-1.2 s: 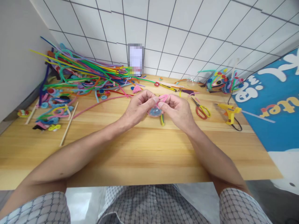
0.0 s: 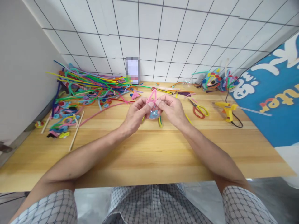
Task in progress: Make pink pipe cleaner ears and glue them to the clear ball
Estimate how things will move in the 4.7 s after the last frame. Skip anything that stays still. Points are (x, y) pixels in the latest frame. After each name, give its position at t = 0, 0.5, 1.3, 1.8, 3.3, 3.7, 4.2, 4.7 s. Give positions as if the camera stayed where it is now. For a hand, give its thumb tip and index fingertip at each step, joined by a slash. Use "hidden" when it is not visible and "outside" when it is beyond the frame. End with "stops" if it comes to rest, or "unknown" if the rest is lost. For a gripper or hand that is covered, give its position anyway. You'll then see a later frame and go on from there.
pink pipe cleaner triangle ear: (152, 98) (150, 99) (152, 100) (161, 107) (152, 136) stops
long pink pipe cleaner: (104, 110) (104, 110) (104, 110) (104, 110) (104, 110) (104, 110) (115, 100) (156, 130)
left hand: (155, 101)/(150, 107) (154, 101)/(150, 108) (153, 100)/(149, 104) (161, 110)/(157, 113) (138, 125)/(138, 128) (120, 109)/(119, 108) (114, 103)/(115, 104) (145, 131)/(148, 133)
right hand: (153, 100)/(156, 105) (153, 104)/(154, 104) (152, 104)/(154, 103) (160, 112)/(164, 114) (159, 136)/(159, 139) (160, 135)/(160, 140) (160, 135)/(160, 139) (163, 131)/(161, 126)

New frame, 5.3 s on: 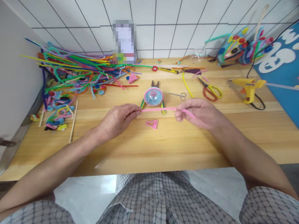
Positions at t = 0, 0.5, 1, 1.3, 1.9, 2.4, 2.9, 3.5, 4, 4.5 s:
pink pipe cleaner triangle ear: (153, 124) (153, 124) (153, 124) (153, 124) (153, 124) (153, 124) (153, 124) (159, 111) (157, 111) (156, 114)
long pink pipe cleaner: (175, 110) (205, 111) (169, 118) (165, 121) (167, 113) (168, 114) (176, 117) (175, 132) (168, 125) (177, 133)
left hand: (139, 112)/(141, 115) (154, 125)/(156, 129) (165, 121)/(164, 129) (164, 124)/(160, 130) (159, 122)/(156, 126) (152, 115)/(153, 115) (146, 107)/(148, 109) (158, 115)/(155, 111) (158, 113)/(155, 117) (156, 115)/(153, 119)
right hand: (183, 111)/(177, 112) (241, 57)/(239, 64) (172, 115)/(169, 119) (165, 122)/(163, 124) (169, 117)/(166, 112) (165, 115)/(163, 116) (153, 126)/(155, 125) (158, 111)/(155, 115) (159, 111)/(158, 115) (156, 116)/(157, 118)

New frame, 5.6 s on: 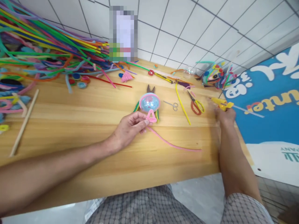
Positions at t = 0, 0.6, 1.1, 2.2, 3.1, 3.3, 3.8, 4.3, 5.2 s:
pink pipe cleaner triangle ear: (151, 116) (149, 114) (150, 114) (149, 115) (149, 115) (149, 115) (149, 115) (149, 115) (145, 114)
yellow hot glue gun: hidden (180, 112) (178, 116) (177, 116) (177, 116) (177, 116) (178, 116) (178, 116) (186, 112)

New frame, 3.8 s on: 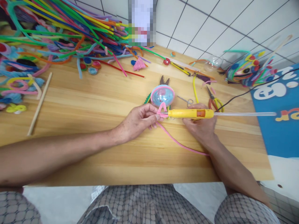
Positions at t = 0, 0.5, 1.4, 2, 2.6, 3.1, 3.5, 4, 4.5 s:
pink pipe cleaner triangle ear: (162, 111) (162, 111) (163, 109) (163, 113) (165, 113) (162, 112) (156, 110) stops
long pink pipe cleaner: (180, 145) (180, 145) (180, 145) (180, 145) (180, 145) (169, 135) (192, 125) (175, 112) (174, 114)
yellow hot glue gun: (192, 114) (193, 114) (204, 111) (291, 97) (244, 105) stops
left hand: (164, 118)/(160, 117) (164, 117)/(160, 117) (164, 117)/(161, 116) (164, 118)/(162, 118) (166, 119)/(161, 120) (165, 120)/(160, 114) (159, 116)/(154, 113) (157, 114)/(152, 113) (155, 115)/(153, 115)
right hand: (186, 115)/(186, 110) (186, 115)/(187, 110) (187, 111)/(194, 108) (255, 95)/(261, 98) (245, 107)/(246, 111) (164, 133)/(163, 135) (177, 119)/(172, 120) (164, 111)/(163, 114) (162, 112)/(163, 116)

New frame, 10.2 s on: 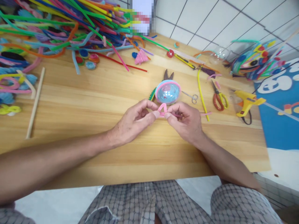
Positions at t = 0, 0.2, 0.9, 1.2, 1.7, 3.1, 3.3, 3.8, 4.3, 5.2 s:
long pink pipe cleaner: (180, 116) (180, 116) (179, 117) (179, 117) (179, 117) (179, 117) (179, 117) (180, 116) (180, 116) (187, 115)
left hand: (161, 113)/(158, 113) (164, 115)/(159, 116) (161, 113)/(158, 118) (161, 113)/(158, 119) (164, 115)/(161, 118) (164, 111)/(158, 118) (162, 110)/(156, 112) (154, 104)/(152, 110) (163, 120)/(155, 119) (162, 112)/(153, 118)
right hand: (166, 114)/(169, 118) (165, 115)/(168, 118) (164, 115)/(167, 119) (164, 115)/(167, 119) (165, 115)/(167, 119) (165, 114)/(167, 118) (165, 114)/(167, 118) (165, 114)/(168, 118) (163, 114)/(166, 118) (175, 113)/(174, 111)

